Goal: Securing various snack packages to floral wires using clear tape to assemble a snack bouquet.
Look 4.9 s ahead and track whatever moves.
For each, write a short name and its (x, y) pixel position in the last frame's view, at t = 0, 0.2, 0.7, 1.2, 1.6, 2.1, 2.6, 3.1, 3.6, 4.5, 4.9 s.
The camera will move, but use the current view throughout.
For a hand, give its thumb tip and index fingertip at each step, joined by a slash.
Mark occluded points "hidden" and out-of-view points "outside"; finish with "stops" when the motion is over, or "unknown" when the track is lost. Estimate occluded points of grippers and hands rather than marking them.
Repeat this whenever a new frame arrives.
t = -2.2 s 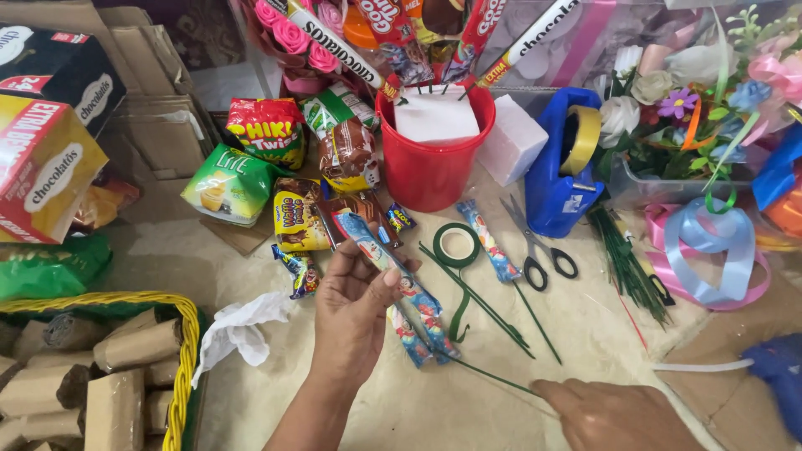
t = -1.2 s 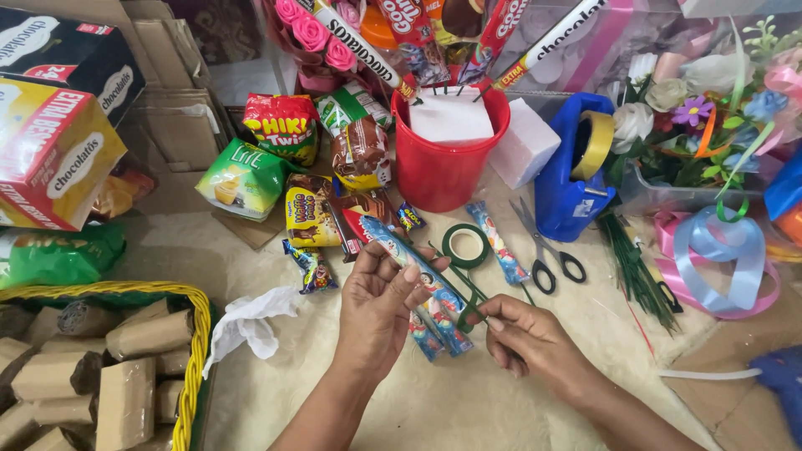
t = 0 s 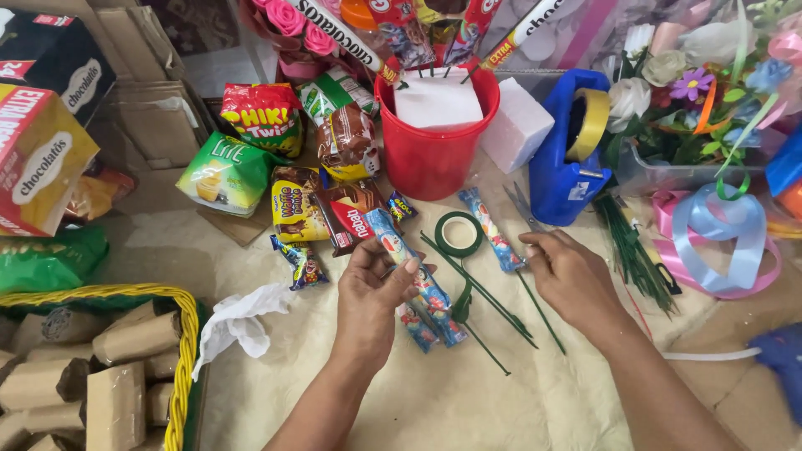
blue snack stick packet: (407, 259) (414, 262) (429, 266) (425, 261) (427, 261) (426, 259) (425, 260) (426, 260) (439, 283) (444, 274) (439, 271)
green floral wire: (470, 332) (471, 334) (472, 343) (467, 339) (468, 342) (466, 339) (466, 341) (469, 347) (496, 342) (479, 289) (474, 288)
blue snack stick packet with green wire stem: (493, 233) (493, 233) (485, 237) (447, 251) (449, 252) (449, 251) (452, 255) (499, 225) (495, 239) stops
left hand: (413, 262)/(397, 243) (418, 264)/(402, 244) (441, 275)/(429, 253) (442, 268)/(425, 251) (441, 268)/(425, 253) (440, 265)/(425, 252) (443, 266)/(424, 251) (437, 267)/(424, 255) (451, 289)/(445, 266) (457, 287)/(463, 277) (451, 283)/(459, 264)
right hand: (531, 249)/(523, 240) (507, 264)/(514, 241) (502, 269)/(502, 255) (459, 294)/(463, 276) (460, 298)/(463, 283) (464, 300)/(465, 285) (462, 300)/(466, 285) (503, 265)/(516, 253) (479, 293)/(451, 311) (490, 296)/(489, 301) (482, 303)/(486, 310)

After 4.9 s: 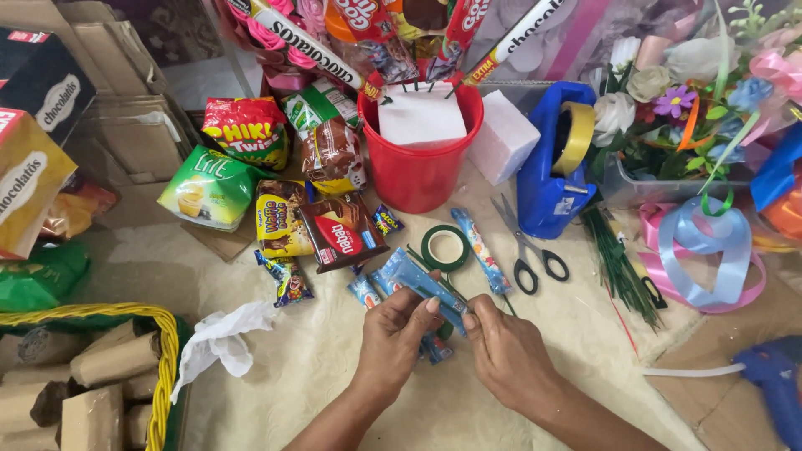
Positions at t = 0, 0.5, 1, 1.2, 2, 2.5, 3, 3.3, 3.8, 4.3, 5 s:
blue snack stick packet: (424, 287) (425, 288) (415, 285) (411, 287) (419, 297) (419, 296) (422, 297) (421, 296) (425, 299) (425, 294) (458, 255)
green floral wire: (459, 304) (462, 305) (454, 307) (451, 311) (475, 346) (475, 346) (475, 348) (473, 347) (481, 360) (465, 356) (454, 322)
piece of clear tape: hidden hidden hidden hidden hidden (581, 183) (572, 194) (569, 195) (567, 203) (568, 209) (506, 231)
left hand: (435, 301)/(443, 280) (437, 303)/(445, 282) (444, 305)/(442, 283) (438, 302)/(436, 281) (438, 310)/(440, 295) (439, 310)/(440, 294) (439, 311)/(442, 299) (442, 311)/(444, 296) (446, 311)/(447, 287) (438, 305)/(431, 269) (475, 274)/(488, 237)
right hand: (467, 319)/(472, 326) (470, 315)/(470, 320) (463, 319)/(469, 322) (457, 320)/(467, 323) (578, 166)/(578, 181) (583, 186)/(583, 213) (567, 202)/(569, 221) (567, 204)/(571, 227) (570, 206)/(572, 221) (573, 213)/(576, 230) (513, 248)/(532, 271)

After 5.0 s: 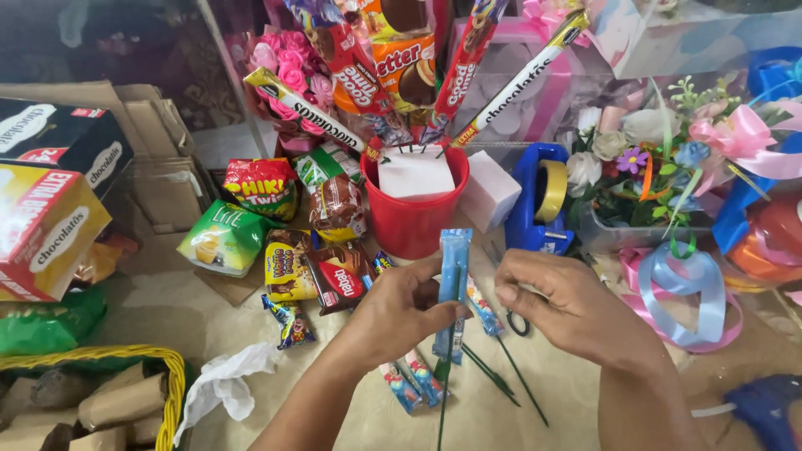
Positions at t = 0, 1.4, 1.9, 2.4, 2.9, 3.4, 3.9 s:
blue snack stick packet: (451, 294) (445, 316) (446, 321) (443, 321) (447, 324) (461, 314) (464, 306)
green floral wire: (449, 357) (408, 368) (407, 372) (396, 377) (399, 380) (407, 377) (394, 380)
piece of clear tape: (491, 272) (458, 291) (456, 291) (457, 293) (460, 301) (473, 296) (476, 290)
left hand: (466, 312)/(477, 278) (448, 331)/(473, 319) (449, 332)/(459, 337) (452, 332)/(464, 332) (458, 337)/(465, 339) (462, 333)/(459, 328) (458, 324)/(459, 253)
right hand: (497, 286)/(516, 308) (474, 298)/(452, 299) (469, 297)/(449, 295) (473, 300)/(451, 297) (466, 296)/(444, 290) (464, 296)/(465, 290) (469, 285)/(477, 290)

